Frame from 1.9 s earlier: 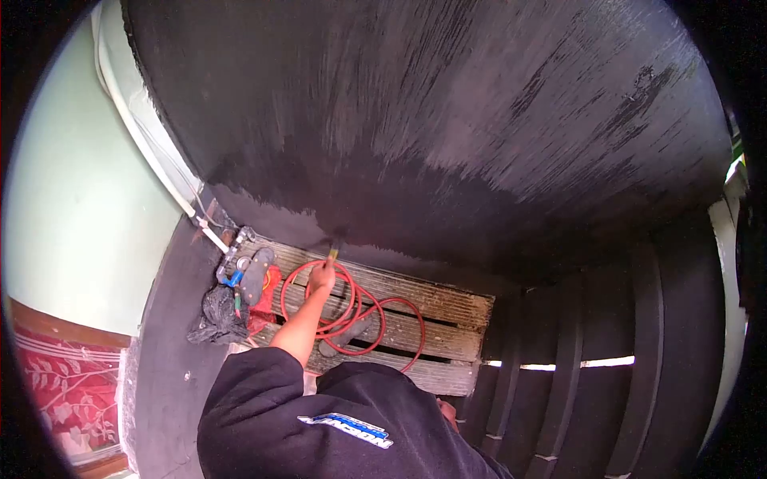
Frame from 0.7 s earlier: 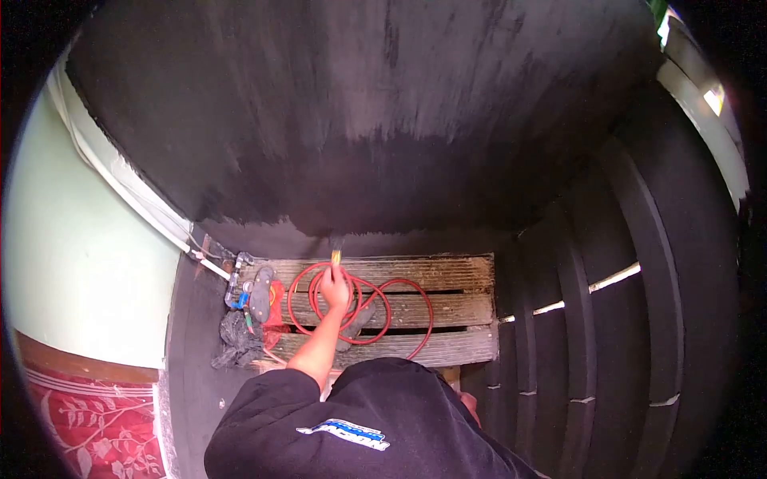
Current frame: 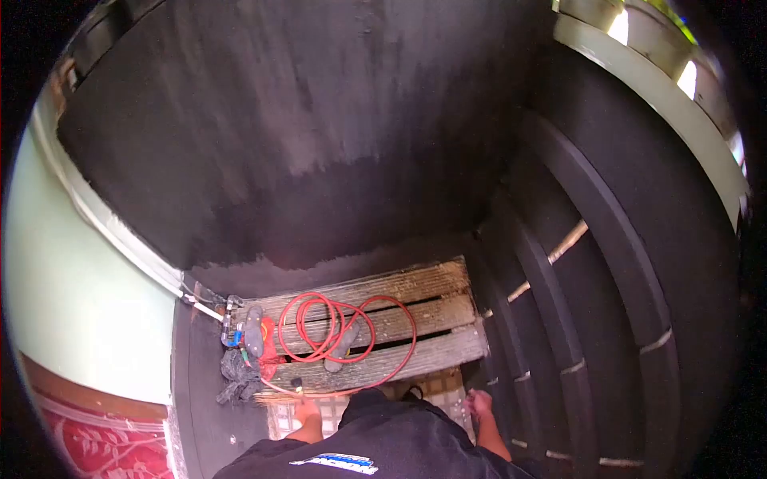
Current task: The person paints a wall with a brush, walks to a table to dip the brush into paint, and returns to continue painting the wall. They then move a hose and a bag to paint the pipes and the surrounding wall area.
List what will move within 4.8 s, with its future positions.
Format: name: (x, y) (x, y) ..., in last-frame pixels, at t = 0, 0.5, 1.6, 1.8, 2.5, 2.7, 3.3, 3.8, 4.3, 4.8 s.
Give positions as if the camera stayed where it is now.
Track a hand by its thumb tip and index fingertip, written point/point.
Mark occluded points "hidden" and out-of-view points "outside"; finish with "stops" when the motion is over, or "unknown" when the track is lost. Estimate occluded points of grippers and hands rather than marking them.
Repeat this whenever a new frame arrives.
yellow-handled paintbrush: (300, 392) (324, 350) outside outside outside outside outside outside outside outside
left hand: (300, 394)/(306, 403) (323, 353)/(327, 362) outside outside outside outside outside outside outside outside
right hand: (471, 393)/(467, 398) (432, 475)/(428, 474) outside outside outside outside outside outside stops

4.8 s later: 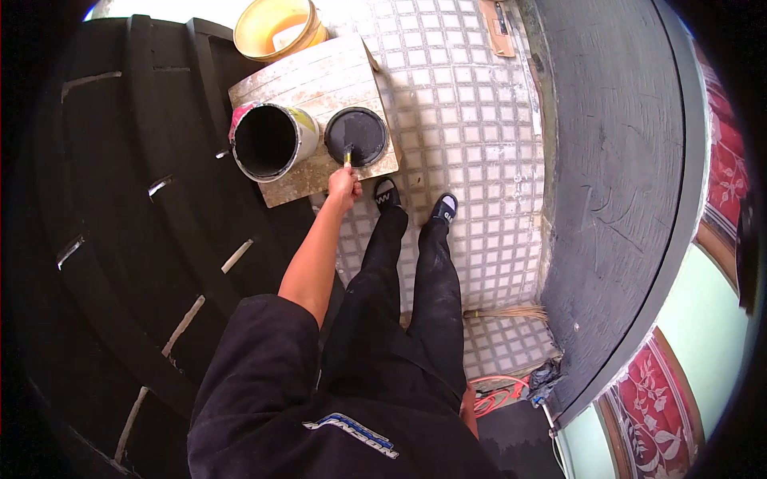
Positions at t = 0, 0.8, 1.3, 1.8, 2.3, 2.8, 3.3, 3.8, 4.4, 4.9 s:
yellow-handled paintbrush: (348, 159) (385, 146) (359, 165) (327, 306) (419, 384) (488, 392) (510, 395) (503, 421) (502, 448) (498, 434)
left hand: (348, 163)/(352, 172) (382, 151)/(394, 157) (352, 173)/(373, 177) (336, 317)/(349, 305) (424, 384)/(432, 378) (491, 390)/(493, 385) (511, 395)/(512, 389) (505, 419)/(504, 418) (502, 446)/(500, 445) (498, 432)/(497, 432)
right hand: (463, 380)/(459, 377) (460, 381)/(457, 378) (494, 346)/(489, 346) (544, 252)/(540, 248) (502, 260)/(500, 256) (429, 355)/(430, 348) (445, 382)/(447, 377) (423, 414)/(423, 408) (436, 406)/(436, 401) (437, 415)/(437, 410)

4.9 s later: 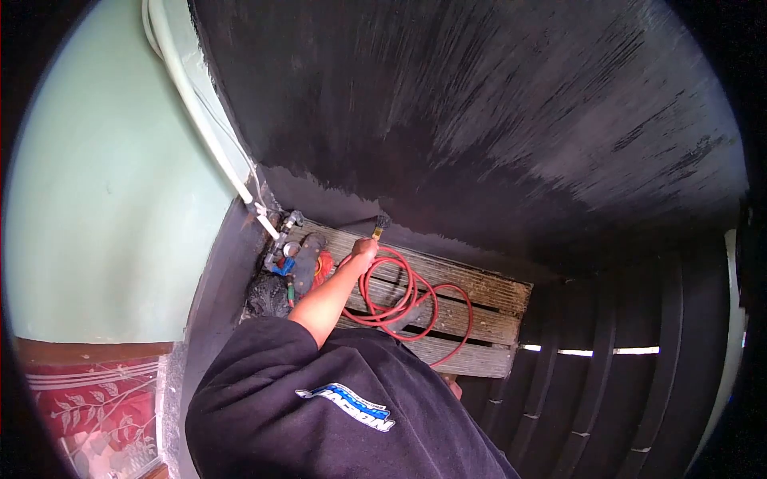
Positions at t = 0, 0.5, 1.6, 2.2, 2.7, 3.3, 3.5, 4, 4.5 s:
yellow-handled paintbrush: (378, 232) (382, 215) (366, 230) (363, 215) (372, 207) (378, 222) (386, 226) (378, 227) (380, 231)
left hand: (376, 240)/(378, 247) (380, 224)/(379, 228) (364, 231)/(366, 244) (362, 219)/(361, 228) (370, 216)/(369, 226) (377, 227)/(371, 233) (381, 230)/(376, 238) stops
right hand: (443, 379)/(438, 381) (442, 378)/(438, 381) (433, 383)/(429, 384) (430, 386)/(427, 387) (429, 386)/(427, 386) (437, 381)/(432, 382) (437, 380)/(433, 382) (439, 377)/(434, 380) (447, 373)/(439, 378)

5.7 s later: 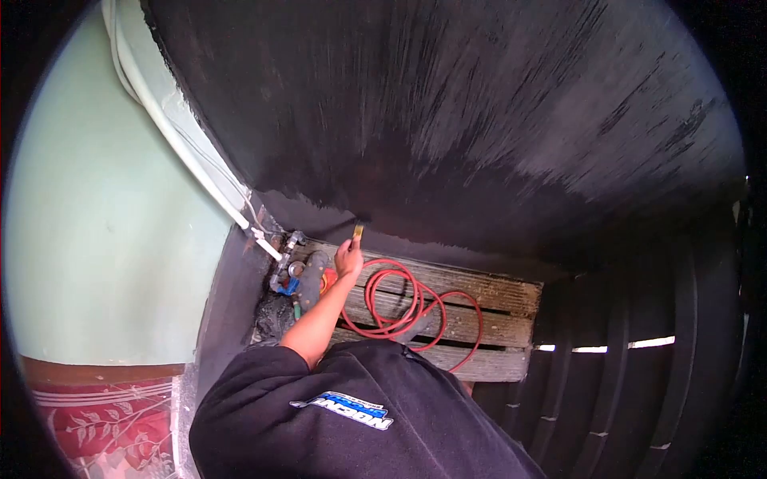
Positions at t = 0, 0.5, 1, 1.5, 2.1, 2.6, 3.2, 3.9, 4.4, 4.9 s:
yellow-handled paintbrush: (358, 232) (360, 237) (359, 226) (349, 242) (344, 236) (346, 225) (343, 234) (344, 231) (344, 225) (353, 231)
left hand: (355, 238)/(353, 245) (358, 242)/(359, 253) (355, 234)/(355, 242) (348, 244)/(345, 252) (341, 240)/(341, 248) (346, 232)/(344, 239) (342, 242)/(335, 246) (345, 240)/(339, 244) (345, 235)/(340, 240) (351, 238)/(345, 244)
right hand: (457, 379)/(453, 385) (458, 378)/(454, 383) (454, 380)/(452, 384) (455, 384)/(452, 386) (450, 393)/(449, 393) (445, 391)/(443, 390) (447, 386)/(445, 390) (450, 381)/(447, 383) (454, 381)/(448, 383) (444, 388)/(445, 386)

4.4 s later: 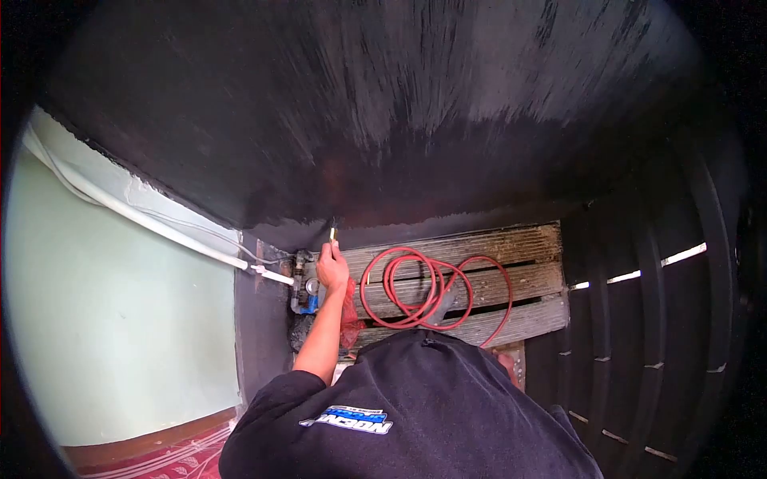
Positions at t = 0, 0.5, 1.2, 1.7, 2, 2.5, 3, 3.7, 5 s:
yellow-handled paintbrush: (332, 234) (345, 235) (362, 244) (350, 239) (347, 245) (338, 239) (328, 238) (325, 241) (314, 233)
left hand: (337, 243)/(334, 248) (346, 243)/(342, 250) (361, 244)/(367, 255) (350, 244)/(357, 251) (346, 246)/(351, 254) (337, 243)/(341, 250) (328, 247)/(328, 253) (325, 249)/(323, 253) (316, 243)/(315, 245)
right hand: (495, 348)/(491, 351) (490, 356)/(491, 353) (497, 349)/(494, 353) (496, 336)/(495, 340) (496, 331)/(495, 335) (496, 330)/(495, 334) (495, 332)/(493, 336) (495, 335)/(493, 338) (494, 346)/(493, 347)

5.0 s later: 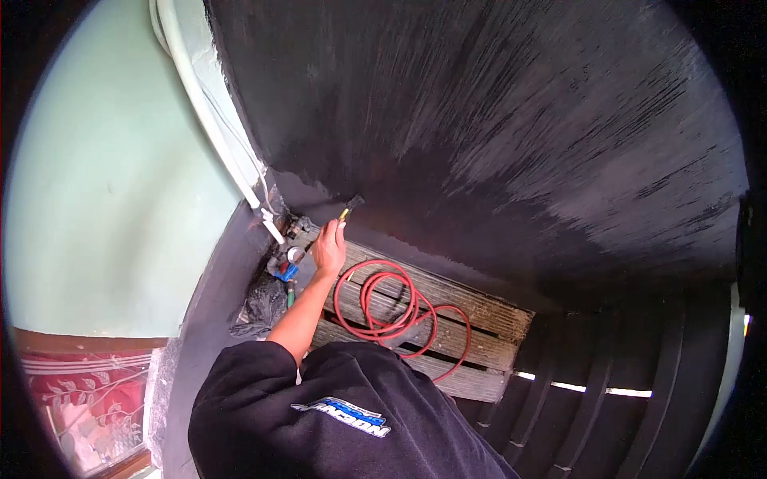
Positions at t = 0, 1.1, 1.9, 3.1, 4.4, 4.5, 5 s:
yellow-handled paintbrush: (345, 214) (340, 242) (340, 242) (338, 215) (334, 212) (331, 206) (335, 227)
left hand: (343, 225)/(338, 225) (340, 237)/(337, 242) (338, 237)/(336, 242) (337, 227)/(336, 227) (334, 221)/(329, 225) (332, 216)/(328, 220) (335, 227)/(330, 231)

